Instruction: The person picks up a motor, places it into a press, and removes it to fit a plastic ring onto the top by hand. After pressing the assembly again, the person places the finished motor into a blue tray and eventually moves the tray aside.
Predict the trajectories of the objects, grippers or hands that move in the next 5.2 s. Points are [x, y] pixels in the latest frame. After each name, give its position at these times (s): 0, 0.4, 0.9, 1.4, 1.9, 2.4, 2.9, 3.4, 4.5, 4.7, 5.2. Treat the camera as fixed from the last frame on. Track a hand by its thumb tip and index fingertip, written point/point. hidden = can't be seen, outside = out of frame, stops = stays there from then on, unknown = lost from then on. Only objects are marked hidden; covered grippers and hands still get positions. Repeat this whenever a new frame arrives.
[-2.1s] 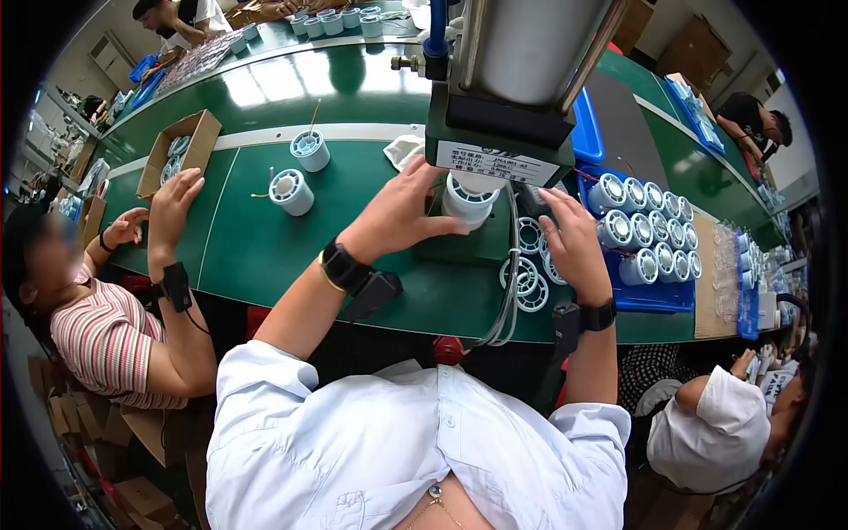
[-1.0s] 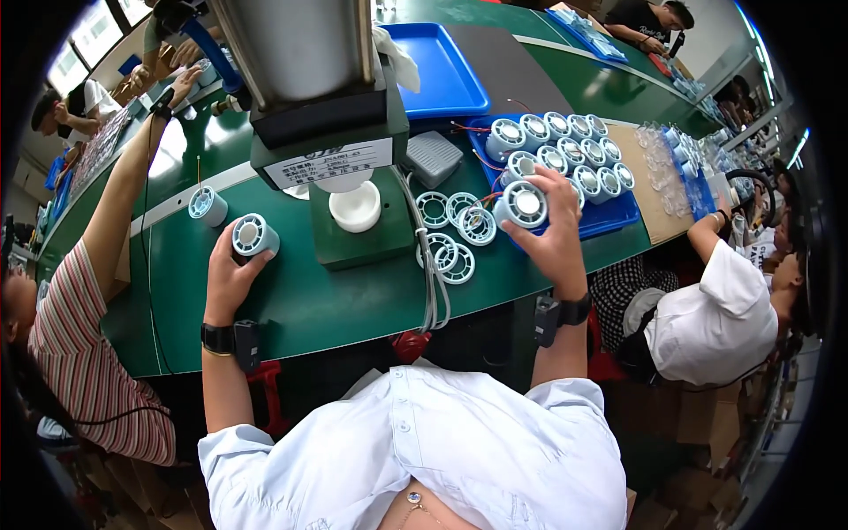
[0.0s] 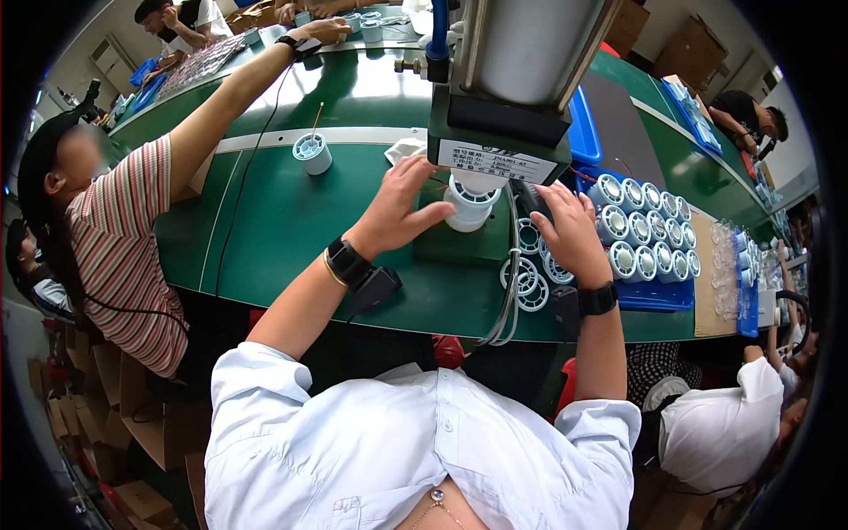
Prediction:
light blue cylindrical motor: [472, 199] [472, 199] [526, 201] [557, 255] [667, 299] [620, 309] [621, 307] [613, 312] [465, 325] [467, 323] [675, 281]
left hand: [450, 207]/[442, 168] [389, 198]/[386, 177] [388, 203]/[389, 180] [382, 204]/[384, 182] [375, 202]/[380, 181] [374, 197]/[379, 177] [374, 197]/[380, 176] [376, 197]/[383, 176] [450, 350]/[473, 286] [452, 349]/[474, 284] [377, 269]/[382, 242]
right hand: [537, 214]/[538, 187] [526, 206]/[528, 185] [502, 211]/[516, 177] [541, 268]/[566, 240] [651, 297]/[687, 284] [583, 313]/[624, 306] [585, 311]/[624, 296] [577, 316]/[628, 312] [458, 352]/[498, 337] [459, 351]/[499, 333] [656, 292]/[687, 272]

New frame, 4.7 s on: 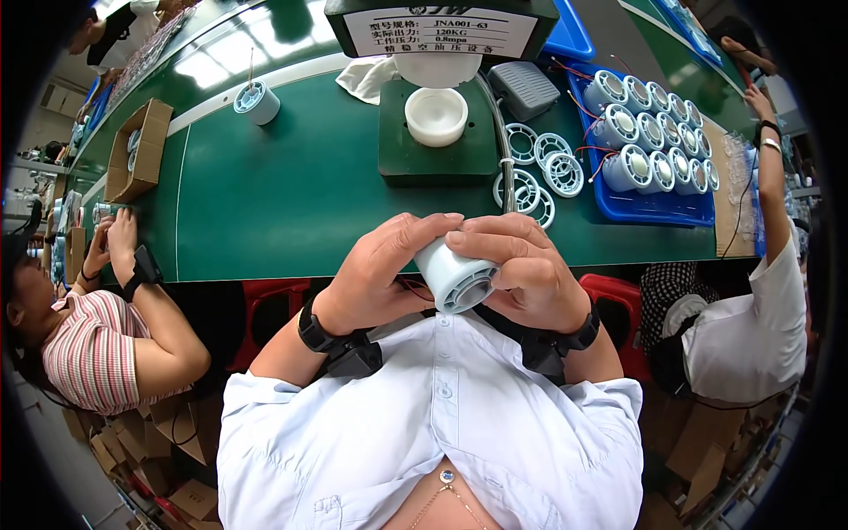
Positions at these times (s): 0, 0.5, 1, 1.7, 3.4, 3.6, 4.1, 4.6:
light blue cylindrical motor: [454, 272] [693, 201] [697, 191] [705, 201] stops
light blue cylindrical motor: hidden hidden hidden hidden hidden [124, 220] [185, 207] [279, 196]
left hand: [447, 298]/[459, 220] [348, 217]/[348, 185] [350, 207]/[350, 180] [355, 196]/[347, 162] unknown
right hand: [455, 301]/[498, 279] [675, 212]/[708, 191] [693, 205]/[716, 186] [585, 151]/[576, 142] [586, 152]/[578, 145] [584, 148]/[576, 142] [583, 149]/[575, 144] [579, 144]/[571, 138]

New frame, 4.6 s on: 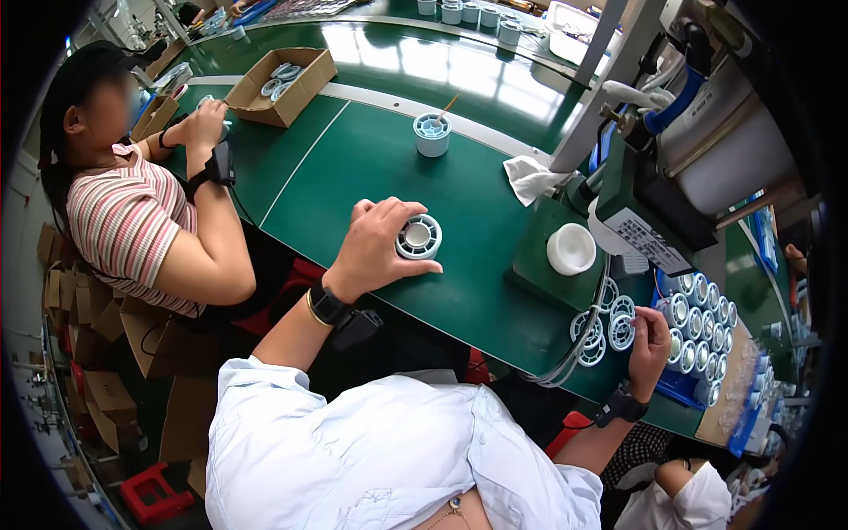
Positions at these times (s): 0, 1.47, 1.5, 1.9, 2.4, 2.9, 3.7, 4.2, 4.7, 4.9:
light blue cylindrical motor: [419, 237] [567, 248] [567, 248] [567, 248] [643, 281] [694, 384] stops
light blue cylindrical motor: hidden hidden hidden hidden hidden [279, 142] [279, 142] [336, 151] [438, 193] [499, 239]
left hand: [425, 263]/[419, 203] [542, 255]/[553, 210] [532, 246]/[541, 203] [484, 233]/[491, 195] [473, 229]/[488, 195] [474, 228]/[489, 194] [478, 233]/[493, 200] [350, 163]/[346, 129] [443, 216]/[442, 170] [490, 252]/[506, 212]
right hand: [640, 317]/[637, 309] [617, 283]/[620, 258] [616, 283]/[619, 257] [607, 277]/[616, 253] [625, 288]/[662, 262] [685, 385]/[712, 379] [652, 326]/[680, 301] [649, 343]/[656, 324] [657, 323]/[656, 313] [656, 321]/[655, 312]

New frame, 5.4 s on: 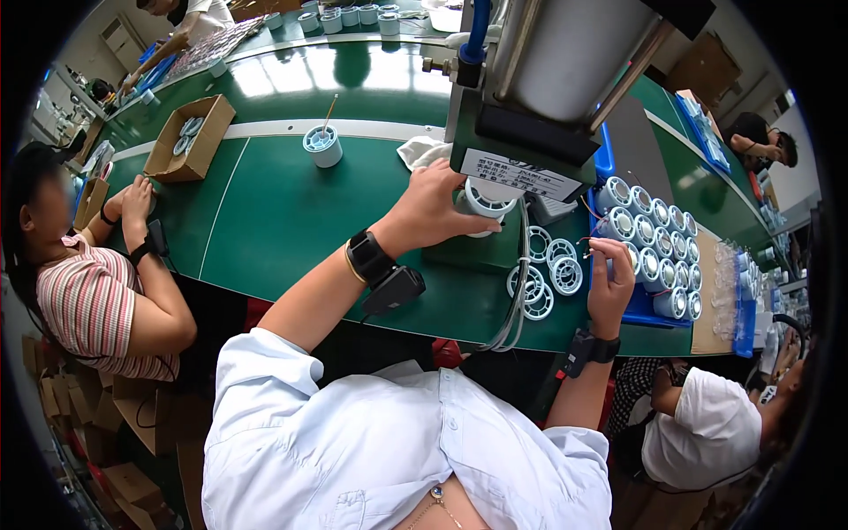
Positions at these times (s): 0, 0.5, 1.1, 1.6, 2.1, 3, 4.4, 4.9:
light blue cylindrical motor: [486, 201] [481, 208] [491, 205] [650, 296] [651, 292] [664, 302] stops
light blue cylindrical motor: hidden hidden hidden [232, 180] [274, 173] [472, 217] [554, 220] [633, 291]
left hand: [490, 231]/[491, 181] [409, 204]/[412, 177] [399, 214]/[402, 181] [390, 219]/[396, 184] [291, 181]/[286, 149] [463, 231]/[473, 186] [376, 209]/[381, 177] unknown
right hand: [596, 250]/[592, 241] [547, 233]/[547, 208] [475, 214]/[487, 182] [633, 299]/[664, 282] [644, 280]/[662, 261] [589, 252]/[587, 248] [519, 232]/[549, 189] [615, 295]/[644, 273]

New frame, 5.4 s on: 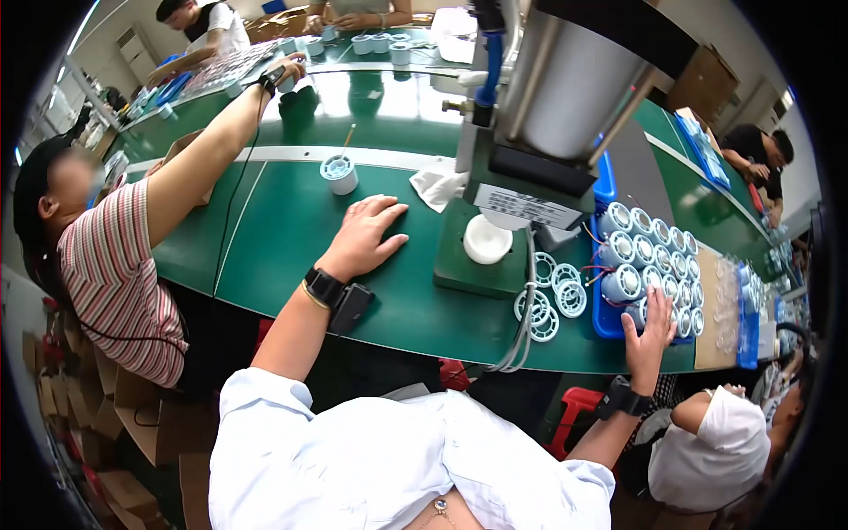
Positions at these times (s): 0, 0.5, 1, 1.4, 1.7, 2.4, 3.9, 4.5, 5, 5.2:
light blue motor with open ribbed top: [339, 174] [339, 174] [339, 174] [339, 174] [339, 174] [339, 174] [377, 171] [393, 175] [402, 176] [408, 178]
right hand: [626, 317]/[652, 290] [618, 285]/[621, 278] [574, 270]/[573, 267] [590, 263]/[585, 263] [585, 265]/[582, 266] stops

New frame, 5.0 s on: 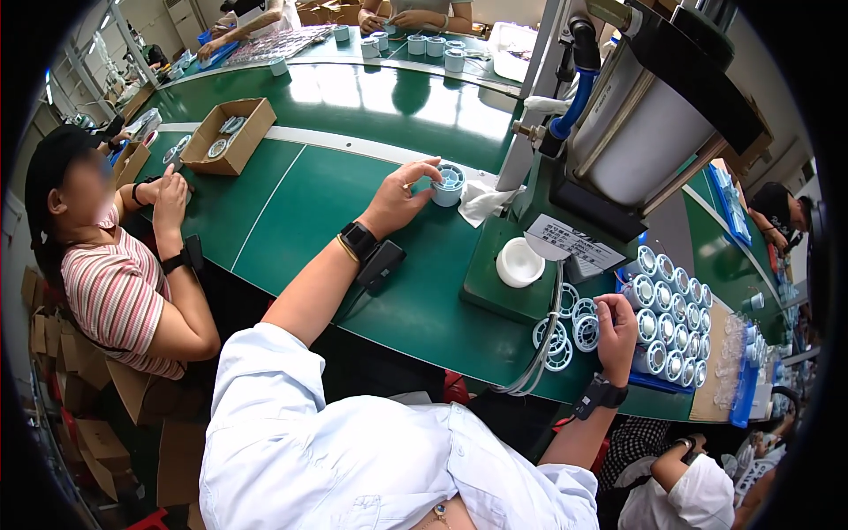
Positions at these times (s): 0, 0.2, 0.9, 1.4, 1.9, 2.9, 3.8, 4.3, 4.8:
light blue cylindrical motor: hidden hidden hidden [220, 194] [220, 194] [481, 237] [526, 262] stops
small metal part: hidden hidden hidden hidden hidden hidden hidden [332, 120] [359, 174]
left hand: [435, 195]/[441, 180] [433, 192]/[436, 184] [428, 192]/[428, 189] [433, 189]/[441, 158] [456, 208]/[461, 170] [472, 260]/[476, 209] [429, 190]/[439, 184] [315, 114]/[336, 113] [357, 167]/[371, 162]

